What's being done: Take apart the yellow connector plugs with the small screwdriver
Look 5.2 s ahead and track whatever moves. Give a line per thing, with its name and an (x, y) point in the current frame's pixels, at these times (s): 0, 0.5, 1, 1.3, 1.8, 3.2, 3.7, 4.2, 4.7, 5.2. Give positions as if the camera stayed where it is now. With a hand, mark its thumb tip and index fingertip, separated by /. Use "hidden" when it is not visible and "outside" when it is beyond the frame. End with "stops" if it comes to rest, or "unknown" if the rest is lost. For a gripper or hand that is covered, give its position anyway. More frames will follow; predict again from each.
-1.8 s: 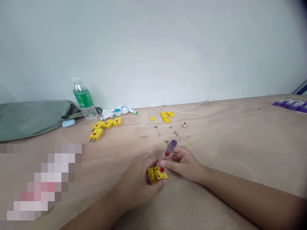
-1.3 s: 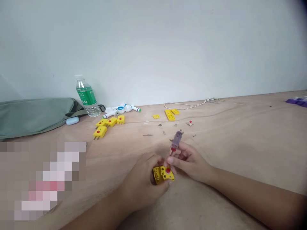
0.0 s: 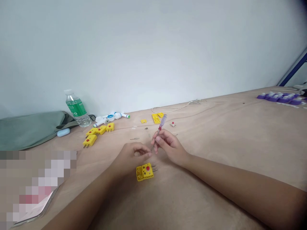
small purple-handled screwdriver: (160, 128) (184, 110) (184, 120) (189, 123) (189, 123) (155, 155) (152, 151) (145, 155) (145, 154) (149, 152)
left hand: (151, 154)/(152, 156) (139, 145)/(141, 145) (133, 145)/(131, 143) (133, 145)/(130, 141) (165, 139)/(166, 140) (148, 176)/(156, 167) (146, 176)/(154, 170) stops
right hand: (157, 137)/(156, 137) (181, 112)/(182, 112) (184, 118)/(185, 114) (188, 117)/(187, 114) (188, 117)/(187, 114) (154, 156)/(155, 141) (152, 152)/(152, 138) (140, 155)/(146, 149) (147, 150)/(135, 148) (142, 151)/(158, 149)

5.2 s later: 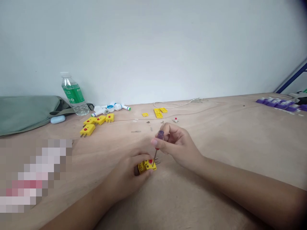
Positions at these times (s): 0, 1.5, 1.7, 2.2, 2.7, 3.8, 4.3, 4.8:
left hand: (150, 169)/(157, 166) (150, 170)/(161, 161) (150, 170)/(162, 161) (150, 170)/(162, 165) (150, 170)/(163, 166) (149, 170)/(161, 163) stops
right hand: (151, 143)/(167, 142) (153, 153)/(155, 142) (153, 151)/(162, 146) (154, 155)/(151, 147) (155, 151)/(161, 155) (155, 152)/(154, 121) (155, 150)/(154, 124) (154, 158)/(151, 131)

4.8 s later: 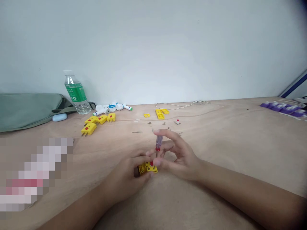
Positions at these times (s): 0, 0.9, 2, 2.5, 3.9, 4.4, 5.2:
small purple-handled screwdriver: (158, 148) (161, 149) (158, 149) (157, 150) (159, 153) (161, 158) (162, 166)
left hand: (151, 172)/(161, 167) (152, 172)/(158, 168) (151, 172)/(157, 163) (151, 173)/(160, 162) (150, 172)/(162, 167) (150, 173)/(157, 174) (152, 173)/(159, 174)
right hand: (156, 160)/(153, 132) (160, 143)/(161, 141) (160, 143)/(149, 139) (156, 151)/(148, 148) (157, 162)/(161, 151) (158, 170)/(159, 154) (157, 178)/(162, 173)

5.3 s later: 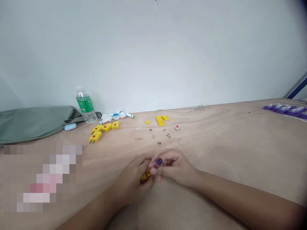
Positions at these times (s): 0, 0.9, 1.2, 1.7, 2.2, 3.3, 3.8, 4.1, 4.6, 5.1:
yellow connector plug with red button: (146, 175) (149, 173) (149, 172) (147, 167) (150, 169) (149, 170) (149, 170) (148, 170) (149, 171) (148, 168)
small purple-handled screwdriver: (156, 165) (161, 175) (157, 179) (155, 171) (158, 170) (158, 164) (156, 163) (157, 160) (156, 165) (158, 168)
left hand: (153, 176)/(159, 176) (154, 180)/(154, 169) (153, 177)/(154, 168) (148, 173)/(150, 161) (151, 176)/(155, 169) (150, 176)/(151, 166) (151, 177)/(151, 165) (152, 176)/(151, 163) (151, 177)/(153, 164) (152, 178)/(153, 165)
right hand: (153, 176)/(155, 173) (159, 177)/(159, 180) (158, 175)/(160, 178) (156, 170)/(154, 169) (159, 174)/(158, 169) (160, 165)/(160, 161) (158, 166)/(159, 161) (157, 165)/(158, 159) (160, 166)/(157, 162) (159, 166)/(158, 165)

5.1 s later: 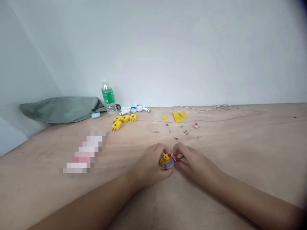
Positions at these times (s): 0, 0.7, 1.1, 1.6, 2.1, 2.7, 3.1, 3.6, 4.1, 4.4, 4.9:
small purple-handled screwdriver: (176, 161) (175, 158) (173, 160) (170, 161) (174, 167) (181, 156) (191, 141) (188, 151) (183, 152) stops
left hand: (169, 169)/(171, 157) (169, 168)/(170, 157) (169, 168)/(170, 157) (166, 167)/(169, 156) (169, 167)/(168, 155) (165, 165)/(172, 161) (163, 163)/(168, 155) stops
right hand: (177, 159)/(176, 158) (176, 160)/(175, 157) (176, 159)/(175, 158) (175, 159)/(171, 161) (177, 159)/(174, 166) (176, 161)/(174, 160) (186, 144)/(179, 140) (186, 152)/(184, 153) (182, 155)/(183, 143) (185, 159)/(196, 152) (192, 157)/(193, 150)

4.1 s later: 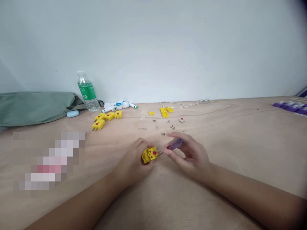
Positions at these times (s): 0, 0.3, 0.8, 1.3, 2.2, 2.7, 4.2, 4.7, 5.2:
yellow connector plug with red button: (150, 155) (149, 154) (149, 155) (149, 154) (149, 154) (150, 155) (156, 156) (152, 156) (153, 156)
small purple-handled screwdriver: (168, 149) (171, 150) (169, 149) (168, 157) (174, 150) (180, 157) (180, 150) (168, 154) (160, 154)
left hand: (148, 160)/(157, 150) (148, 160)/(156, 150) (148, 159)/(156, 150) (152, 157)/(154, 152) (152, 157)/(155, 149) (152, 153)/(158, 154) (153, 154)/(152, 159) (152, 161)/(157, 147) (152, 160)/(158, 153)
right hand: (167, 151)/(169, 139) (171, 155)/(181, 148) (177, 153)/(178, 146) (171, 165)/(175, 156) (187, 152)/(176, 145) (185, 161)/(173, 154) (183, 156)/(174, 153) (166, 160)/(163, 159) (163, 159)/(166, 164)

